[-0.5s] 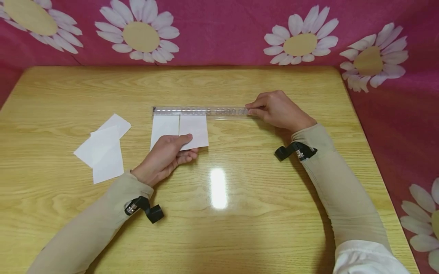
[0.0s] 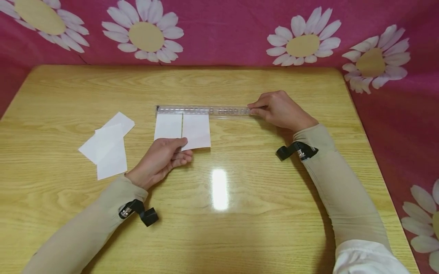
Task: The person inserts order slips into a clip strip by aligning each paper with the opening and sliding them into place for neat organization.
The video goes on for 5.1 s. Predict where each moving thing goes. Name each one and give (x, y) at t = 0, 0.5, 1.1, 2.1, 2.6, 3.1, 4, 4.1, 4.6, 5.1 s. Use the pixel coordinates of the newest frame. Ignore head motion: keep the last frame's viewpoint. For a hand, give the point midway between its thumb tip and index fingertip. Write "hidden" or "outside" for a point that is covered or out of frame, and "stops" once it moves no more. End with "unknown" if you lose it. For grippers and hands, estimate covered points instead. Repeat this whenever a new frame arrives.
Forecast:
left hand: (193, 144) (184, 145) (165, 131) (126, 130) (114, 140) (109, 146) (112, 152) (112, 152) (112, 149) (111, 147)

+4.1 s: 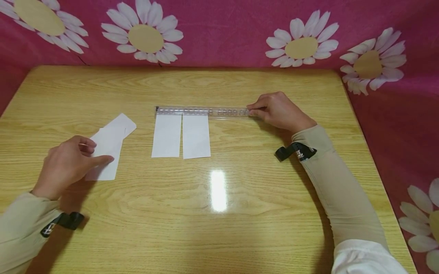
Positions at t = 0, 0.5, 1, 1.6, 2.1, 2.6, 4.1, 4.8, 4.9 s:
white paper order slip: (105, 153) (106, 153) (106, 152) (109, 154) (110, 151) (115, 146) (159, 134) (180, 128) (184, 128)
left hand: (111, 153) (111, 150) (110, 147) (116, 153) (119, 149) (126, 145) (166, 134) (188, 132) (192, 131)

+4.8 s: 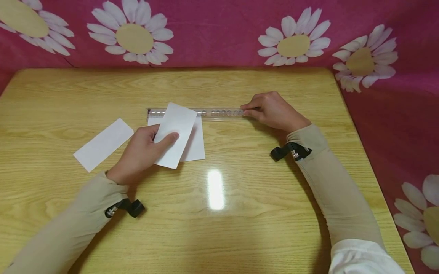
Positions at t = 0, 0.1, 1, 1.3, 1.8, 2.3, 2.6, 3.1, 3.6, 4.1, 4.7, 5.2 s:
white paper order slip: (174, 135) (177, 135) (205, 138) (212, 139) (221, 142) (225, 141) (227, 143) (233, 142) (237, 140) (240, 137) (239, 133) (240, 131)
left hand: (182, 136) (186, 135) (212, 137) (218, 139) (227, 142) (228, 140) (227, 143) (235, 140) (239, 139) (241, 137) (240, 132) (239, 129)

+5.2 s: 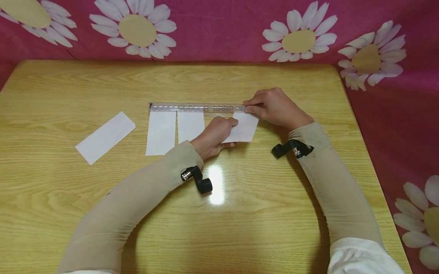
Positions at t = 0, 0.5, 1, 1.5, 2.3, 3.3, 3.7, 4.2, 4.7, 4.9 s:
white paper order slip: (242, 127) (243, 127) (245, 127) (245, 127) (251, 125) (250, 124) (245, 124) (242, 124) (238, 124) (235, 124)

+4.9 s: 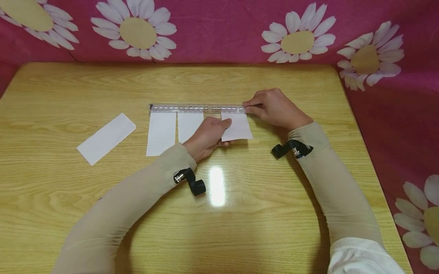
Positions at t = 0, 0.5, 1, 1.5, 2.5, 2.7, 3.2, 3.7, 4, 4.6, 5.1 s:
white paper order slip: (235, 125) (232, 125) (229, 125) (228, 125) (225, 124) (224, 124) (221, 124) stops
left hand: (236, 126) (232, 125) (230, 126) (228, 126) (225, 125) (224, 125) (221, 125) stops

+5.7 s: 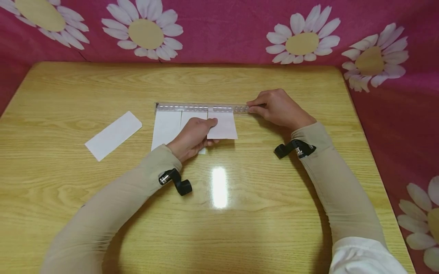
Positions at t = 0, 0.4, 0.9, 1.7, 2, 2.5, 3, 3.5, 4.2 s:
left hand: (222, 126) (215, 130) (211, 130) (197, 117) (189, 112) (174, 103) (158, 100) (141, 101) (131, 107)

